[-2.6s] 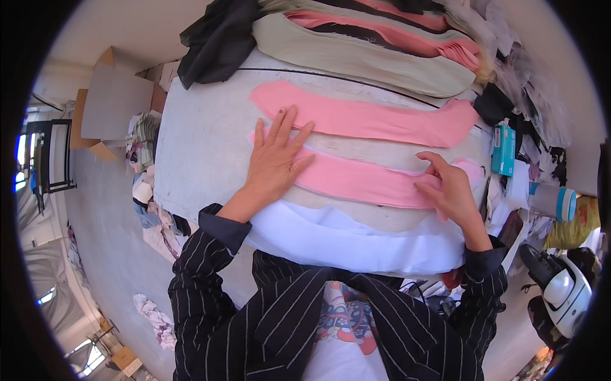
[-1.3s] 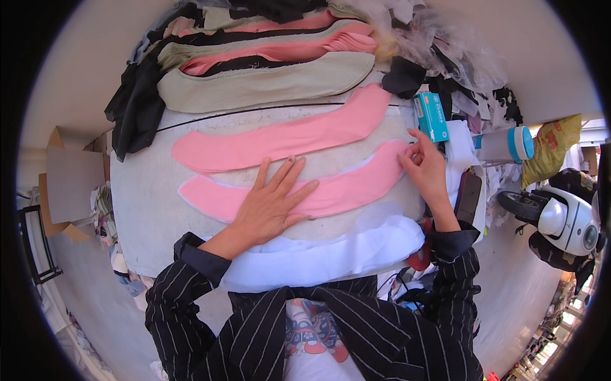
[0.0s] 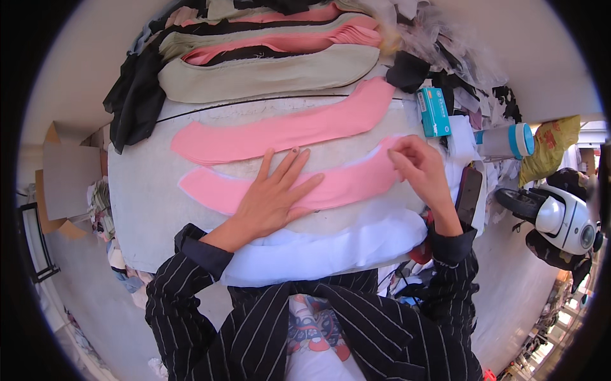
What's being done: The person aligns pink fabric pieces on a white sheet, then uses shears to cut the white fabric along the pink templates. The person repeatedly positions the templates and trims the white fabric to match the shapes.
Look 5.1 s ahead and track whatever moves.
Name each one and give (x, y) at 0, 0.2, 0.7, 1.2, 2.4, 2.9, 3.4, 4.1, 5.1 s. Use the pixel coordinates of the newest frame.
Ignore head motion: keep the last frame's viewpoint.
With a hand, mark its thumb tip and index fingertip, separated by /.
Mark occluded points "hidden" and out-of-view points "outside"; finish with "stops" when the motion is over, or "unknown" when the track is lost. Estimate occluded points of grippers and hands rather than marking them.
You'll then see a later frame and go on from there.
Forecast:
curved pink fabric piece: (323, 190) (323, 191) (286, 186) (286, 186) (286, 186) (286, 186) (286, 186) (286, 186) hidden
sheer white fabric strip: (325, 251) (325, 251) (325, 251) (294, 231) (322, 238) (358, 248) (378, 246) (294, 194) (299, 195)
left hand: (309, 212)/(319, 175) (310, 214)/(321, 176) (200, 210)/(198, 188) (234, 266)/(219, 267) (218, 254)/(214, 245) (261, 272)/(281, 285) (308, 237)/(316, 225) (199, 187)/(199, 191) (224, 181)/(220, 154)
right hand: (389, 153)/(394, 152) (385, 141)/(388, 148) (310, 268)/(312, 261) (259, 265)/(252, 248) (332, 283)/(313, 241) (349, 270)/(330, 225) (401, 302)/(394, 261) (354, 205)/(338, 176) (345, 189)/(333, 159)

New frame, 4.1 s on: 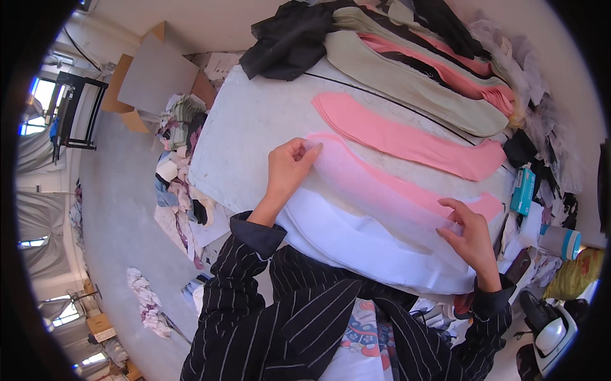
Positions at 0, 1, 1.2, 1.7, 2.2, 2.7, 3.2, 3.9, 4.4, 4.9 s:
sheer white fabric strip: (387, 202) (391, 205) (390, 202) (390, 205) (404, 211) (406, 212) (407, 212) (395, 209) (386, 190) (395, 193)
curved pink fabric piece: (406, 142) (406, 142) (406, 142) (406, 142) (406, 142) (406, 142) (406, 142) (406, 142) (406, 142) (419, 143)
left hand: (318, 149)/(313, 153) (345, 157)/(353, 132) (345, 157)/(353, 132) (411, 219)/(431, 190) (405, 218)/(425, 195) (400, 219)/(423, 196) (399, 224)/(423, 198) (409, 241)/(442, 220) (421, 257)/(445, 232) (338, 147)/(341, 141)
right hand: (442, 234)/(443, 204) (441, 218)/(443, 189) (437, 212)/(441, 185) (434, 212)/(441, 184) (468, 222)/(481, 195) (483, 219)/(497, 202) (486, 212)/(503, 196) (486, 196)/(484, 200) (426, 162)/(434, 157) (356, 109)/(355, 106)

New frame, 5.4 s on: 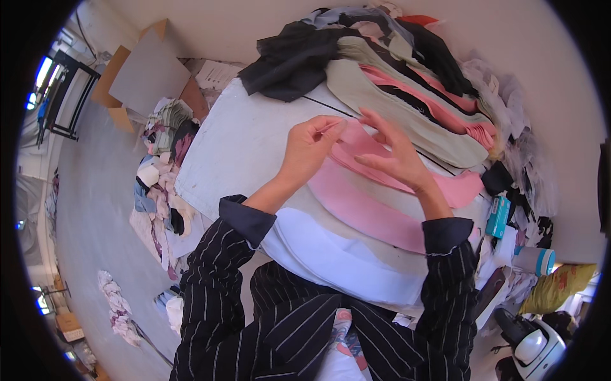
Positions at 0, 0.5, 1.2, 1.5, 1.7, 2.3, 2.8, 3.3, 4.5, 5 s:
curved pink fabric piece: (396, 176) (375, 239) (372, 223) (368, 223) (372, 224) (376, 229) (385, 232) (387, 232) (378, 215) (378, 215)
left hand: (342, 124)/(343, 127) (317, 177)/(314, 181) (308, 162)/(305, 163) (306, 161)/(303, 156) (338, 185)/(349, 160) (375, 221)/(396, 191) unknown
right hand: (360, 155)/(362, 116) (430, 270)/(432, 241) (419, 250)/(423, 225) (419, 247)/(422, 222) (416, 244)/(420, 219) (422, 237)/(429, 214) (458, 246)/(466, 224) (465, 237)/(478, 221) (479, 244)/(481, 240) (366, 281)/(370, 278)

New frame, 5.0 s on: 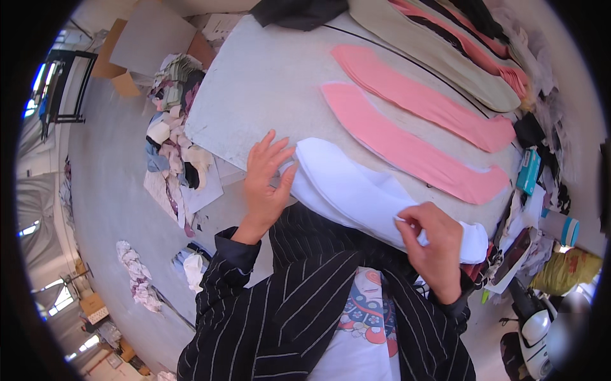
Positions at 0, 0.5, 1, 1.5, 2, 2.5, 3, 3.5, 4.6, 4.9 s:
sheer white fabric strip: (374, 200) (389, 204) (392, 206) (392, 210) (368, 195) (384, 210) (403, 216) (394, 206) (402, 154) (404, 155)
left hand: (293, 166)/(293, 150) (315, 169)/(309, 147) (311, 167)/(304, 142) (310, 163)/(302, 136) (340, 210)/(368, 219) (327, 155)/(334, 138) (356, 182)/(352, 162) (332, 143)/(323, 146) (329, 94)/(320, 97) (327, 92)/(318, 96)
right hand: (401, 222)/(406, 219) (352, 188)/(353, 185) (346, 191)/(350, 186) (365, 186)/(364, 181) (370, 210)/(372, 196) (397, 230)/(408, 178) (457, 238)/(469, 202) (449, 239)/(455, 205) (460, 200)/(467, 173) (459, 194)/(466, 168)

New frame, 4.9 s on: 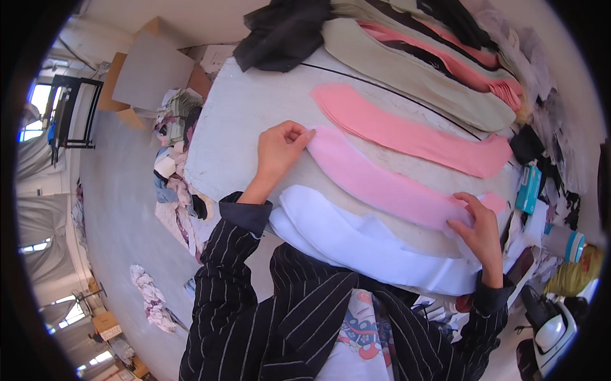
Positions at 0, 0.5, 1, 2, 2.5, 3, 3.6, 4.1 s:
sheer white fabric strip: (390, 192) (403, 198) (401, 200) (417, 205) (414, 205) (415, 206) (391, 189) (392, 187)
left hand: (311, 133)/(304, 137) (338, 141)/(342, 115) (418, 225)/(449, 196) (418, 236)/(445, 206) (421, 248)/(455, 217) (418, 251)/(451, 223) (430, 251)/(461, 225) (376, 205)/(379, 197)
right hand: (451, 224)/(457, 197) (451, 217)/(457, 191) (445, 213)/(454, 186) (490, 212)/(505, 188) (490, 210)/(506, 188) (498, 203)/(513, 188) (500, 185)/(500, 186) (349, 103)/(355, 99)

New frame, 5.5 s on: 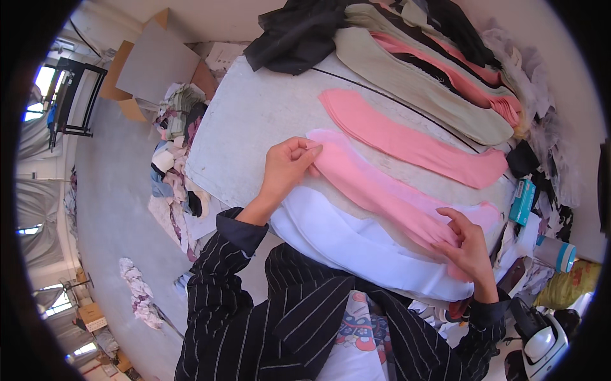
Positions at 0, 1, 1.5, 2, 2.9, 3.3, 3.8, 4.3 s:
curved pink fabric piece: (387, 197) (391, 203) (395, 208) (389, 207) (394, 211) stops
left hand: (319, 148)/(318, 150) (356, 164)/(363, 134) (390, 208)/(409, 175) (427, 236)/(451, 203) (422, 237)/(445, 203) (421, 236)/(446, 203) unknown
right hand: (437, 248)/(442, 213) (435, 224)/(442, 194) (446, 223)/(453, 194) (453, 221)/(462, 193) (491, 227)/(501, 211) (478, 217)/(489, 211) (477, 217)/(489, 210) (487, 215)/(497, 212)

